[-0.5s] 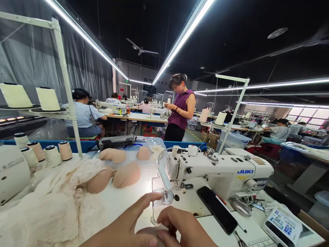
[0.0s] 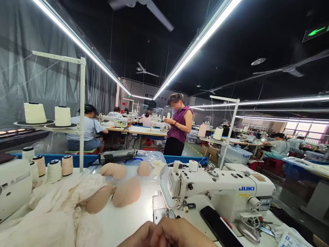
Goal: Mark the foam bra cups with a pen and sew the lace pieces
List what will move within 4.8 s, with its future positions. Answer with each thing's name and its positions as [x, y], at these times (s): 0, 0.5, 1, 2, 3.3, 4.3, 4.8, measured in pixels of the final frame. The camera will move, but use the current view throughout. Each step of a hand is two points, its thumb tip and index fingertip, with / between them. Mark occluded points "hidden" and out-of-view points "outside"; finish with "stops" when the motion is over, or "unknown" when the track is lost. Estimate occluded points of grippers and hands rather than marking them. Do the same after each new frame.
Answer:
cream lace piece: hidden hidden [162, 244] [166, 239] [165, 237] outside outside
beige foam bra cup: [151, 246] [149, 236] [163, 228] [168, 230] [166, 221] outside outside
right hand: outside [158, 227]/[152, 223] [169, 235]/[168, 246] [179, 238]/[171, 243] [178, 228]/[170, 228] outside/[169, 238] unknown

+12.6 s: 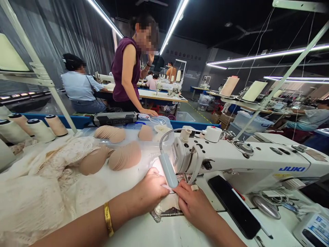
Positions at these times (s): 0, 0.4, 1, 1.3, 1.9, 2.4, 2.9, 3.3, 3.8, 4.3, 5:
cream lace piece: [163, 196] [155, 176] [149, 168] stops
beige foam bra cup: [164, 180] [156, 167] stops
cream lace piece: hidden hidden [133, 246] outside outside [134, 226] [136, 230] outside [140, 214] [157, 209] [163, 206]
beige foam bra cup: hidden hidden hidden hidden hidden hidden [123, 207] [134, 235] [139, 196] [159, 197] [165, 199]
right hand: [183, 196]/[173, 194] [184, 194]/[175, 194] [165, 219]/[153, 220] [150, 242]/[140, 226] [145, 222]/[150, 228] [151, 198]/[156, 210] [155, 192]/[154, 203] [149, 214]/[151, 214] unknown

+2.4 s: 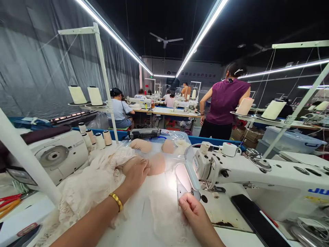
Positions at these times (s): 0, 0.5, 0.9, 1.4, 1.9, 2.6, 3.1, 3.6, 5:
cream lace piece: [167, 216] [170, 219] [178, 235] [171, 209] [183, 211] [189, 208] [188, 208] [187, 205] [161, 220]
beige foam bra cup: hidden [161, 197] [170, 222] [170, 194] [184, 202] [190, 202] [192, 198] [190, 192] [175, 228]
left hand: [151, 166]/[150, 162] [157, 181]/[152, 184] [170, 211]/[171, 195] [158, 196]/[160, 198] [178, 203]/[177, 209] unknown
right hand: [179, 195]/[182, 210] [182, 191]/[181, 203] [179, 207]/[180, 210] unknown

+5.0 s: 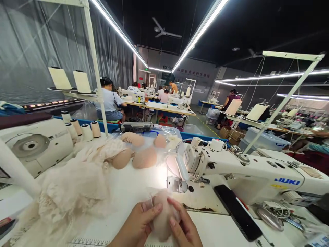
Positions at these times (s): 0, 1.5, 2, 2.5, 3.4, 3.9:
cream lace piece: [150, 209] hidden hidden [158, 184] hidden hidden
beige foam bra cup: [163, 216] hidden hidden [162, 187] hidden hidden
left hand: [163, 201]/[166, 198] [188, 162]/[194, 167] [175, 194]/[179, 194] [182, 198]/[190, 201] [183, 182]/[182, 192] [176, 184]/[187, 185]

